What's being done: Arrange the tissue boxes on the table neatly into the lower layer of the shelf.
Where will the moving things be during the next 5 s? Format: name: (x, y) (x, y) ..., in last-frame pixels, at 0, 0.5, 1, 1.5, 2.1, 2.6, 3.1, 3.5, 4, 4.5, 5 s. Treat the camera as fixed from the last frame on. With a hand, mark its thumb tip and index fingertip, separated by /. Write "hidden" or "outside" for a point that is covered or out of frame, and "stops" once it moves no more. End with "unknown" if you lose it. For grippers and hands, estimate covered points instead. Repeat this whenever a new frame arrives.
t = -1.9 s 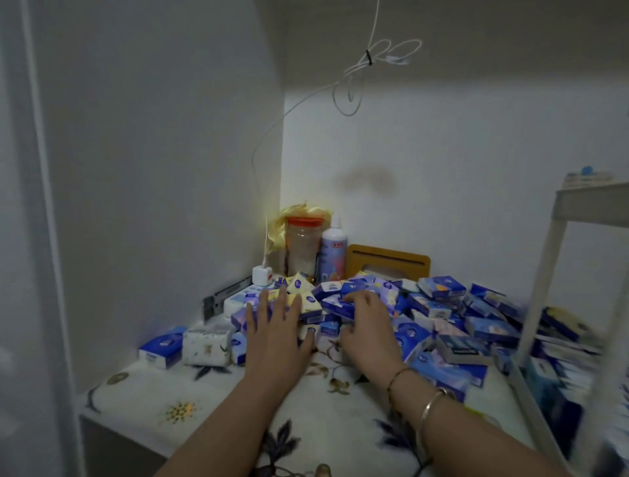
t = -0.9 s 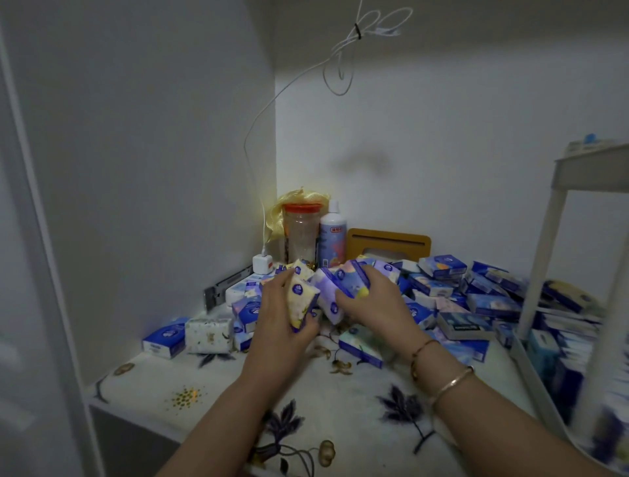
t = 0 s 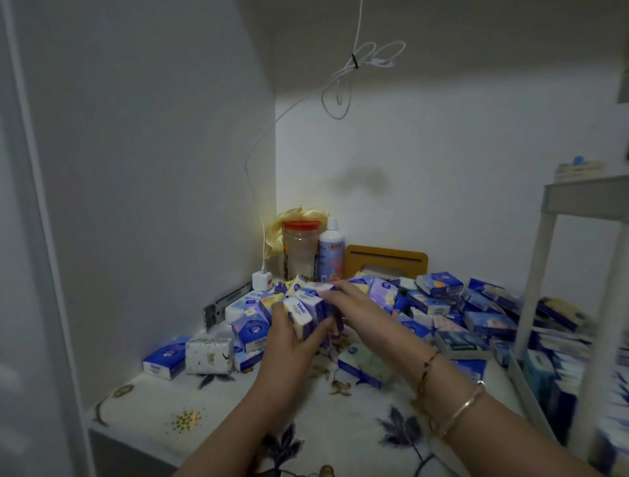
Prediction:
bunch of yellow and purple tissue packs: (308, 311) (444, 253) outside outside outside outside outside outside outside outside hidden
left hand: (331, 320)/(310, 301) (457, 296)/(444, 243) outside outside outside outside outside outside outside outside outside
right hand: (317, 288)/(312, 293) (417, 293)/(435, 228) outside outside outside outside outside outside outside outside outside

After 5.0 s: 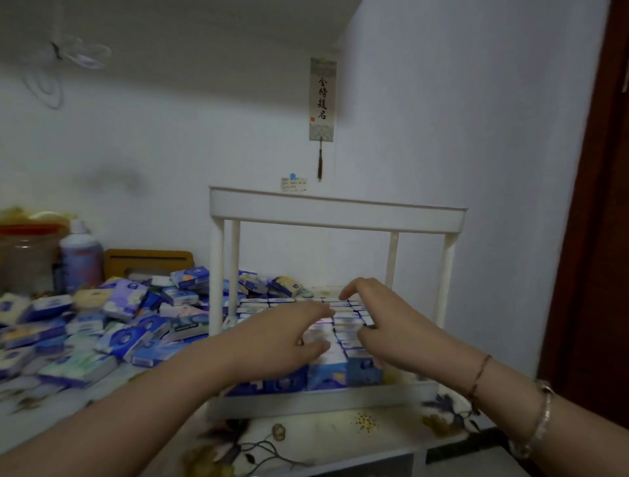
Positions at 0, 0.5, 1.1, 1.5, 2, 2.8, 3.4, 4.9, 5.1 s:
bunch of blue Vinda tissue packs: hidden hidden hidden hidden outside (49, 348) (72, 305) (384, 331) (395, 336)
yellow-green packet with orange label: (143, 399) (143, 399) (133, 406) (126, 411) (116, 418) (145, 401) stops
left hand: (334, 336)/(343, 298) (44, 351)/(63, 351) outside outside outside (83, 340)/(75, 329) (89, 333)/(77, 293) (369, 354)/(367, 323) (372, 353)/(379, 324)
right hand: (360, 327)/(336, 295) (112, 340)/(90, 328) (34, 386)/(68, 350) (25, 383)/(57, 349) (11, 364)/(31, 322) (145, 363)/(151, 337) (104, 315)/(124, 263) (399, 326)/(387, 305) (413, 331)/(402, 311)

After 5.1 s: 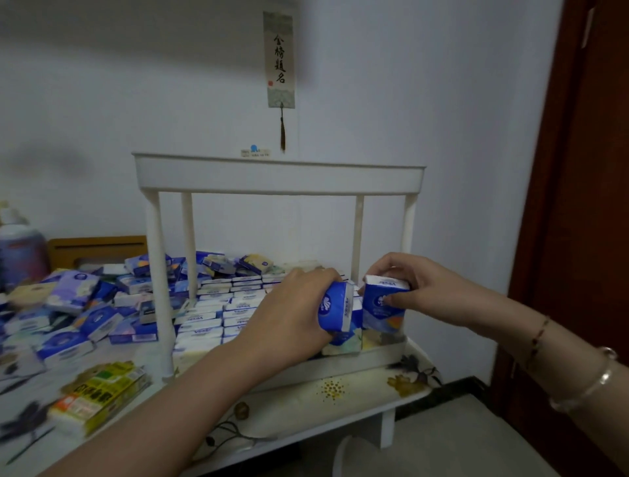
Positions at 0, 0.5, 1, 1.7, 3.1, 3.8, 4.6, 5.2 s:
bunch of blue Vinda tissue packs: (362, 304) (358, 320) (339, 337) (368, 332) (368, 332) hidden hidden hidden
bunch of yellow and blue tissue packs: hidden hidden hidden hidden hidden hidden outside (3, 334)
left hand: (336, 323)/(342, 294) (334, 328)/(340, 298) (330, 341)/(331, 321) (325, 290)/(306, 266) (272, 270)/(285, 268) outside outside outside/(10, 325)
right hand: (377, 298)/(367, 278) (370, 316)/(356, 300) (361, 342)/(335, 290) (358, 256)/(349, 227) (326, 266)/(314, 252) (31, 339)/(16, 350) (16, 378)/(33, 342) (13, 333)/(25, 314)

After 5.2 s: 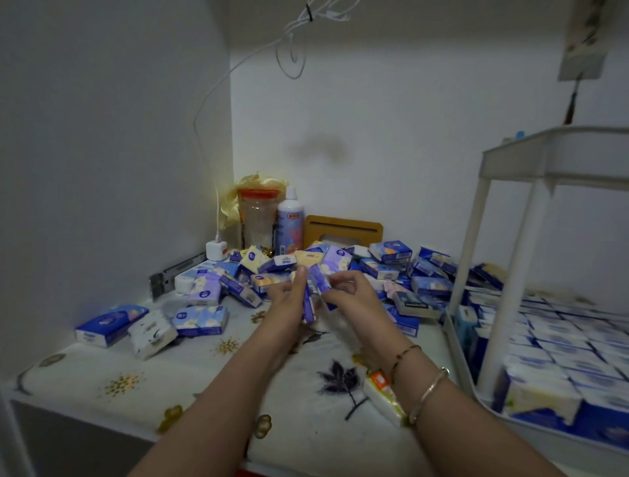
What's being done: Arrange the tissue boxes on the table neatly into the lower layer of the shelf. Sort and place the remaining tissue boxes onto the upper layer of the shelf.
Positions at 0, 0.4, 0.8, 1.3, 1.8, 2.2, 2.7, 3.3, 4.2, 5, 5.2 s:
bunch of yellow and blue tissue packs: (313, 292) (298, 298) (306, 303) (322, 265) (421, 89) (568, 110) (537, 146) (520, 151) (532, 132) stops
bunch of lavender and blue tissue packs: (336, 261) (336, 261) (336, 261) (336, 261) (336, 261) (336, 261) (336, 261) (336, 261) (336, 261) (336, 274) (336, 275)
left hand: (307, 260)/(307, 284) (311, 283)/(287, 265) (329, 307)/(307, 275) (344, 279)/(326, 242) (466, 125)/(440, 44) (567, 116)/(558, 82) (541, 151)/(519, 149) (515, 168)/(501, 165) (322, 159)/(339, 162) (258, 298)/(252, 269) (249, 287)/(254, 288)
right hand: (320, 293)/(327, 279) (348, 295)/(343, 278) (343, 301)/(344, 290) (325, 224)/(326, 267) (415, 79)/(435, 58) (590, 78)/(577, 70) (578, 159)/(561, 152) (550, 191)/(532, 181) (393, 152)/(363, 146) (324, 289)/(336, 260) (327, 287)/(341, 261)

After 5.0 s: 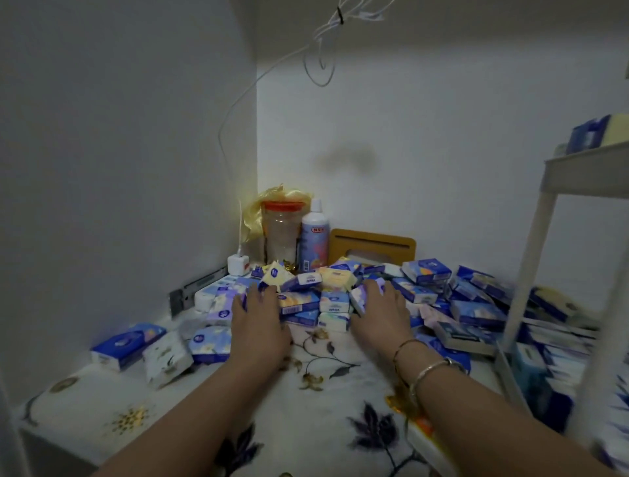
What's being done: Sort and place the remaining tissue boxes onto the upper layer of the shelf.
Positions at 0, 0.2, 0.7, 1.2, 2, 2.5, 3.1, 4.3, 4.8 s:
bunch of lavender and blue tissue packs: (365, 295) (364, 296) (324, 292) (299, 305) (319, 289) (356, 211) (490, 94) (619, 148) (616, 149)
left hand: (279, 319)/(274, 288) (270, 307)/(275, 309) (281, 305)/(283, 295) (298, 299)/(293, 306) (317, 285)/(310, 267) (356, 206)/(358, 169) (505, 37)/(532, 27) outside outside/(582, 173)
right hand: (351, 312)/(365, 279) (355, 309)/(370, 281) (319, 306)/(329, 266) (304, 338)/(309, 273) (347, 270)/(336, 274) (361, 189)/(363, 204) (541, 31)/outside outside outside

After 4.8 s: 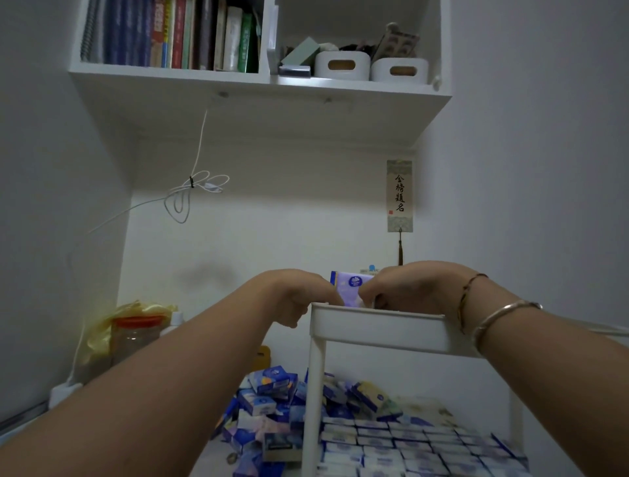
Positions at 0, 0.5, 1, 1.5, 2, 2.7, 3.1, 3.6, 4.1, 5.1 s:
bunch of dark blue tissue packs: hidden hidden hidden hidden (121, 442) (95, 439) (136, 455) (119, 454) (125, 455) (227, 228)
left hand: (352, 317)/(334, 304) (342, 307)/(336, 298) (223, 296)/(238, 286) (134, 449)/(148, 441) outside/(128, 429) (123, 441)/(89, 408) (150, 476)/(129, 428) (140, 461)/(128, 415) (134, 474)/(130, 421) (250, 256)/(225, 205)
right hand: (362, 307)/(361, 315) (367, 330)/(362, 326) (251, 262)/(247, 236) (199, 424)/(207, 401) (159, 453)/(158, 416) outside/(156, 434) (154, 422)/(147, 437) (174, 450)/(192, 414) (184, 452)/(202, 436) (210, 228)/(234, 219)

